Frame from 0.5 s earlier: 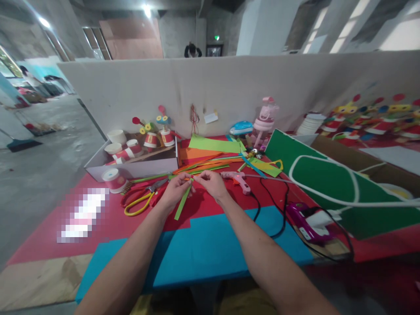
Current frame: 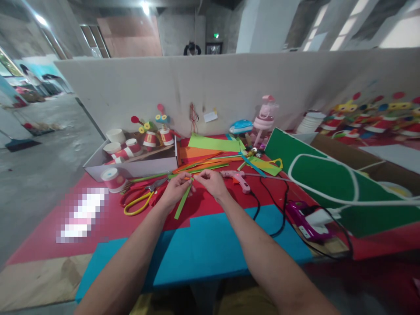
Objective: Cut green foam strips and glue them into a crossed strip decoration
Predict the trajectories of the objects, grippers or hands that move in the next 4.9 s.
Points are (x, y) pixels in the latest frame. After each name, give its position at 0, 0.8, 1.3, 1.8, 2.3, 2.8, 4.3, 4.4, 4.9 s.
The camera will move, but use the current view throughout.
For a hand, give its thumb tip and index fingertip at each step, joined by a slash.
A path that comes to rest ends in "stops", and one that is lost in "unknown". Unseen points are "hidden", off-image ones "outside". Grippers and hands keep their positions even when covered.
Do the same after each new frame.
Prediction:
light green foam strip: (182, 200) (179, 191) (193, 196) (195, 198) (190, 168) (211, 170) (207, 169) stops
red foam strip: hidden hidden hidden hidden (167, 148) (181, 157) (178, 159) stops
left hand: (195, 180)/(193, 179) (177, 169)/(178, 171) (189, 174)/(190, 176) (192, 176)/(191, 175) (170, 166)/(169, 169) (191, 177)/(188, 179) (188, 175)/(185, 179) stops
right hand: (194, 175)/(197, 179) (199, 170)/(200, 170) (192, 174)/(192, 174) (194, 175)/(193, 178) (207, 169)/(205, 170) (192, 175)/(193, 179) (189, 179)/(189, 178) stops

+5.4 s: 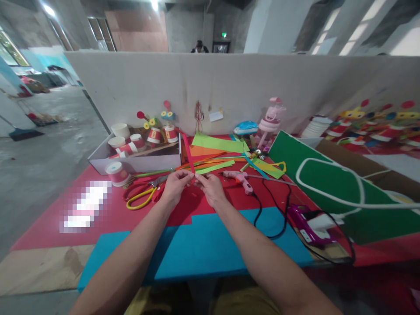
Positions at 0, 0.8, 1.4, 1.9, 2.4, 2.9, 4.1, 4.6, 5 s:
light green foam strip: (215, 167) (214, 174) (186, 184) (178, 179) (174, 173) (174, 169) (176, 166) (177, 170) (177, 170)
red foam strip: (189, 154) (191, 155) (194, 154) (199, 152) (203, 153) (204, 162) stops
left hand: (195, 174)/(193, 175) (194, 174)/(191, 177) (196, 176)/(192, 178) (198, 176)/(194, 174) (196, 176)/(194, 177) (190, 176)/(188, 179) (194, 178)/(192, 179) (181, 169)/(177, 171) (176, 168)/(175, 170)

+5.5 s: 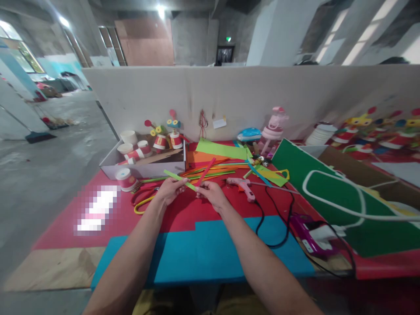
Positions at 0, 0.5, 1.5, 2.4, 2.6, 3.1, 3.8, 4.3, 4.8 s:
light green foam strip: (180, 179) (180, 179) (190, 168) (191, 166) (191, 165) (192, 166) (200, 164) (202, 165) (207, 167)
red foam strip: (206, 172) (205, 174) (214, 174) (213, 179) (212, 184) (186, 194) (182, 185) (180, 181) (181, 178)
left hand: (187, 179)/(188, 181) (186, 179)/(186, 179) (186, 175)/(184, 176) (198, 183)/(194, 184) (198, 183)/(194, 184) (198, 184)/(196, 185) (198, 182)/(195, 183) (197, 183)/(193, 185) (198, 182)/(196, 187)
right hand: (194, 188)/(198, 189) (195, 188)/(198, 189) (198, 181)/(201, 184) stops

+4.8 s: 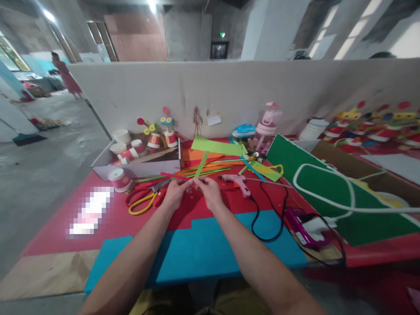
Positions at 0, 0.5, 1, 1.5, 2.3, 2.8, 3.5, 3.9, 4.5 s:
light green foam strip: (202, 164) (208, 173) (208, 174) (204, 173) (209, 175) (206, 171) (210, 178) (205, 180) (181, 186)
red foam strip: (176, 177) (181, 165) (183, 164) (181, 163) (185, 164) (181, 162) (186, 164) (186, 164) (191, 162)
right hand: (194, 179)/(195, 180) (193, 180)/(196, 181) (195, 179)/(197, 182) (211, 169)/(212, 174) (192, 180)/(192, 182) (206, 170)/(203, 176) (195, 181)/(194, 180) (194, 181)/(194, 181) (197, 176)/(197, 177)

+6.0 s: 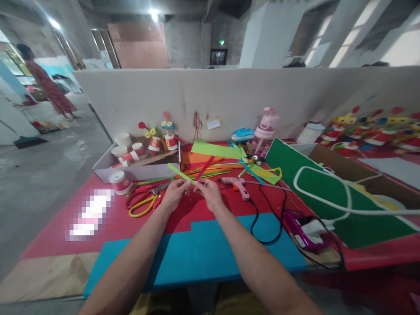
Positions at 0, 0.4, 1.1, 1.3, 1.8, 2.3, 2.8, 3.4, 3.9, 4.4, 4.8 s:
light green foam strip: (180, 173) (182, 170) (183, 170) (182, 170) (183, 170) (182, 171) (180, 169) (183, 170) (184, 171) (194, 166) (196, 167)
red foam strip: (205, 168) (208, 172) (206, 175) (203, 176) (205, 176) (200, 177) (203, 175) (199, 187) (180, 195) (178, 183) (177, 184)
right hand: (194, 182)/(196, 183) (194, 182)/(197, 183) (197, 179)/(199, 183) (203, 175)/(206, 179) (194, 180)/(195, 183) (201, 176)/(203, 181) (222, 167)/(221, 169) (193, 185)/(194, 185) (192, 183)/(192, 183) (195, 180)/(195, 182) (192, 183)/(193, 185)

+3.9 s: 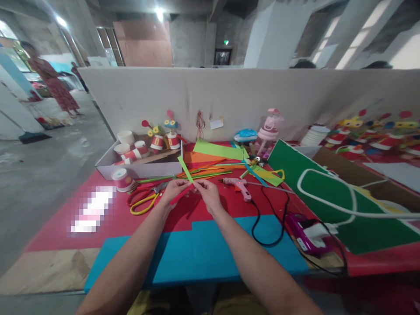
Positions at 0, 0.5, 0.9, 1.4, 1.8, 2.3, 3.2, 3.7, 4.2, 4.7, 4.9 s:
light green foam strip: (186, 170) (197, 165) (198, 166) (202, 168) (204, 170) (209, 177) (188, 189) (189, 186) (180, 183) stops
red foam strip: (182, 194) (179, 182) (179, 183) (179, 178) (179, 175) (186, 170) (188, 170) (199, 167) stops
right hand: (194, 182)/(193, 182) (197, 180)/(196, 181) (194, 182)/(195, 184) (195, 181)/(196, 183) (194, 183)/(196, 183) (194, 182)/(196, 185) (195, 182)/(194, 182) (202, 178)/(200, 180) (195, 181)/(196, 181) stops

